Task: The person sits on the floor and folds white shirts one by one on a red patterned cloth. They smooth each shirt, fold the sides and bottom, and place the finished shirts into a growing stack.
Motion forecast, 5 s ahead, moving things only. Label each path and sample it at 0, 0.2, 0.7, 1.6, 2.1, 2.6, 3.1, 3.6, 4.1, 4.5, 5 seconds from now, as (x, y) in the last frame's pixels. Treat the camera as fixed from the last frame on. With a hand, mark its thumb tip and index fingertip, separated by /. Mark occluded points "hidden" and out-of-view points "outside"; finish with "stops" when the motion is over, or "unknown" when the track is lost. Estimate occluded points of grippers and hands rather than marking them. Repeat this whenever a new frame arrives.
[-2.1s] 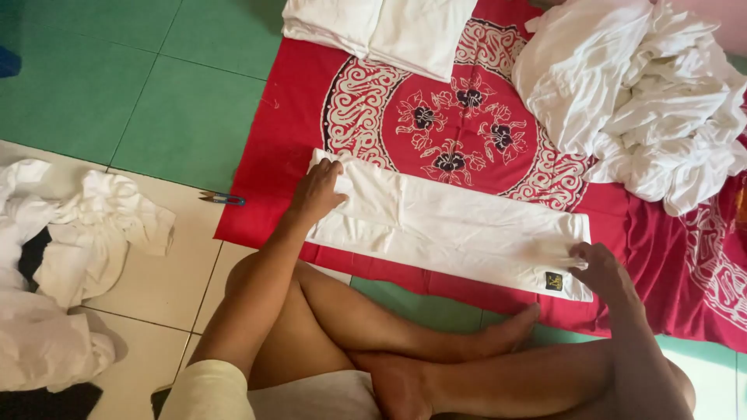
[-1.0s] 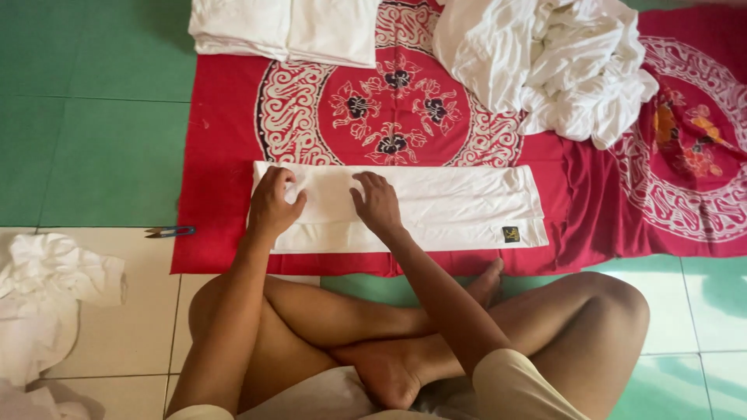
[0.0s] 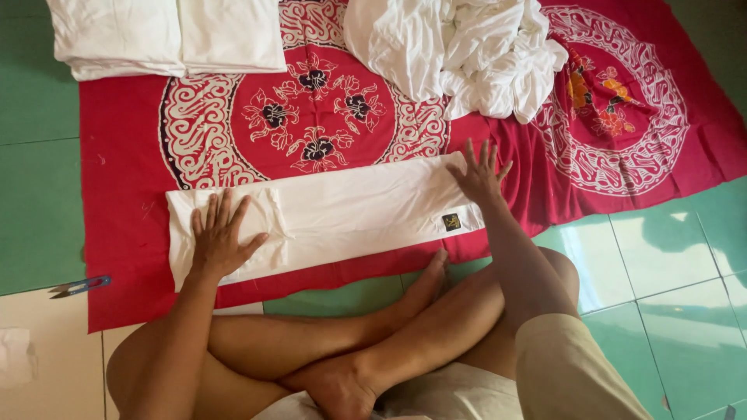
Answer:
white T-shirt with black label: (327, 218) (326, 220) (326, 220) (333, 217) (340, 218) (351, 216) (337, 217) (339, 220) (344, 232) (328, 228) (330, 227)
left hand: (267, 236)/(248, 198) (268, 236)/(249, 197) (251, 231)/(226, 201) (244, 228)/(214, 195) (240, 226)/(208, 194) (198, 278)/(151, 268) (177, 286)/(168, 277) (337, 209)/(330, 207) (423, 178)/(425, 189) (397, 202)/(387, 182) (400, 222)/(388, 185)
right hand: (446, 162)/(466, 138) (466, 179)/(467, 177) (462, 206)/(467, 201) (451, 163)/(465, 159) (424, 189)/(440, 155) (463, 197)/(484, 187) (458, 198)/(471, 191) (448, 188)/(456, 172) (419, 216)/(422, 171) (438, 188)/(437, 160) (416, 242)/(404, 182)

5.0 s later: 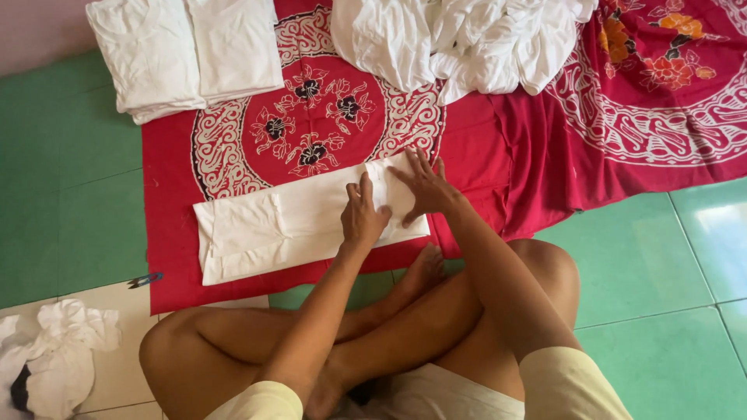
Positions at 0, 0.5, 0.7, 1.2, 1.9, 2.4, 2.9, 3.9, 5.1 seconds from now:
white T-shirt with black label: (313, 218) (314, 220) (309, 218) (307, 219) (247, 227) (229, 238) (240, 236) (232, 222) (311, 194)
left hand: (385, 210)/(367, 174) (405, 234)/(385, 183) (404, 233)/(383, 183) (426, 238)/(425, 228) (282, 240)/(274, 243) (192, 280)/(189, 278) (197, 277)/(200, 272) (189, 230)/(186, 217) (285, 248)/(285, 244)
right hand: (404, 229)/(387, 170) (417, 230)/(404, 157) (428, 216)/(428, 145) (417, 173)/(398, 161) (319, 167)/(311, 161) (194, 200)/(198, 190) (186, 209)/(190, 200) (271, 187)/(269, 176) (355, 219)/(366, 205)

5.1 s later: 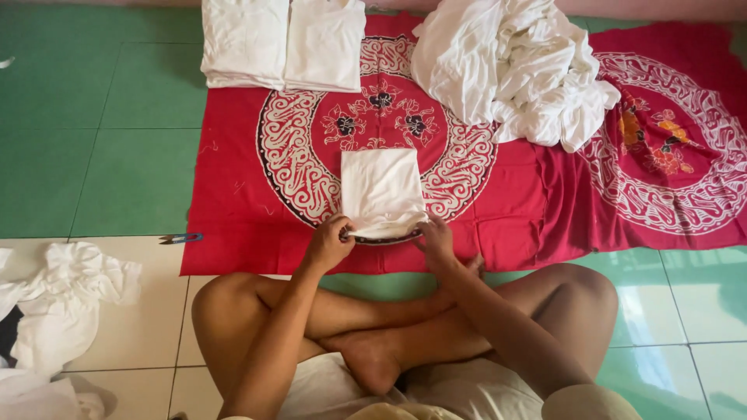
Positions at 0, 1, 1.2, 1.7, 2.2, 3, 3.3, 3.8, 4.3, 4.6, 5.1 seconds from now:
white T-shirt with black label: (383, 192) (383, 202) (383, 204) (381, 201) (379, 205) (361, 110) (326, 25) (319, 20) (324, 39) (317, 35) (316, 34)
left hand: (350, 236)/(353, 232) (381, 159)/(377, 138) (381, 167)/(373, 161) (345, 183)/(338, 187) (368, 204)/(369, 199) (330, 171)/(336, 171) (327, 173)/(330, 172) (322, 168)/(324, 168) (321, 166)/(322, 168) (316, 164)/(320, 167) (317, 160)/(319, 167)
right hand: (416, 223)/(423, 213) (387, 229)/(396, 239) (391, 230)/(399, 237) (420, 195)/(443, 173) (378, 196)/(375, 200) (358, 102)/(356, 93) (323, 24)/(321, 14) outside (326, 1)/outside (316, 41)/(323, 34) (309, 81)/(292, 70)

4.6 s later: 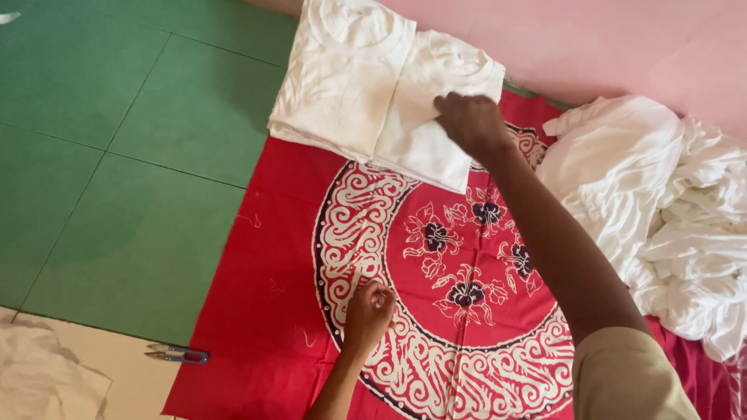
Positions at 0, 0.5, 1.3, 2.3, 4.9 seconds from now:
left hand: (392, 294)/(395, 298) (396, 290)/(394, 296) (393, 289)/(393, 294) (390, 288)/(391, 294) (411, 328)/(410, 300)
right hand: (436, 117)/(449, 112) (408, 163)/(393, 147) (395, 100)/(418, 63) (319, 66)/(358, 17) outside

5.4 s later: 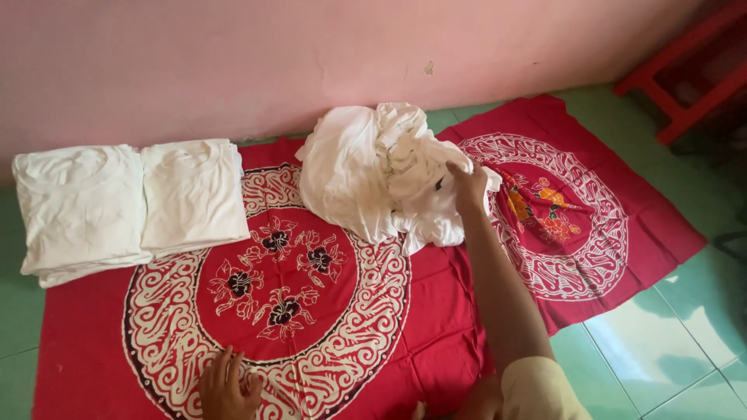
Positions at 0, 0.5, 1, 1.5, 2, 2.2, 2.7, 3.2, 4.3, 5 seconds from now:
white T-shirt with black label: (434, 175) (416, 210) (435, 181) (437, 249) (381, 321) (377, 326) (371, 337) (356, 341) (242, 348) (249, 350)
crumpled white shirt: hidden hidden hidden hidden (408, 260) (408, 260) (408, 260) (408, 260) (434, 179) (422, 193)
left hand: (258, 374)/(241, 353) (256, 373)/(241, 352) (256, 372)/(240, 350) (256, 373)/(239, 350) (255, 377)/(238, 359) (270, 382)/(254, 357) outside/(293, 381) (277, 386)/(275, 378) (106, 400)/(88, 399) (169, 389)/(168, 380)
right hand: (448, 160)/(477, 162) (415, 214)/(421, 213) (465, 182)/(461, 176) (415, 222)/(409, 210) (343, 354)/(337, 321) (352, 393)/(349, 362) (347, 376)/(338, 365) (401, 334)/(410, 293) (476, 168)/(487, 162) (339, 288)/(338, 267)

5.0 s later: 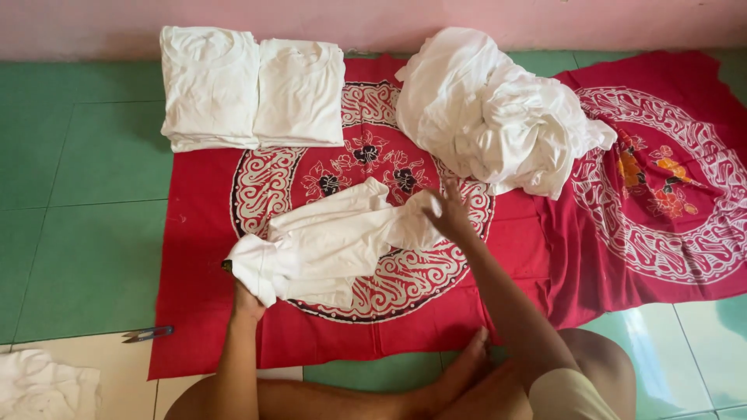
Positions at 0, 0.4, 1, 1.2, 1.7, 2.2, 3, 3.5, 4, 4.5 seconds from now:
white T-shirt with black label: (333, 243) (318, 251) (384, 267) (380, 269) (394, 267) (400, 275) (389, 292) (401, 320) (450, 285) (434, 289)
left hand: (266, 256)/(263, 250) (279, 272)/(276, 257) (308, 330)/(319, 310) (324, 268)/(330, 256) (375, 199)/(394, 178) (371, 235)/(377, 233) (330, 305)/(326, 304) (315, 293)/(308, 312) (391, 238)/(368, 261) (328, 293)/(306, 305)
right hand: (422, 208)/(423, 188) (412, 227)/(415, 224) (500, 260)/(488, 251) (470, 248)/(464, 229) (439, 248)/(435, 232) (436, 253)/(434, 246) (478, 275)/(479, 273) (521, 272)/(532, 272) (625, 243)/(654, 257) (546, 224)/(553, 240)

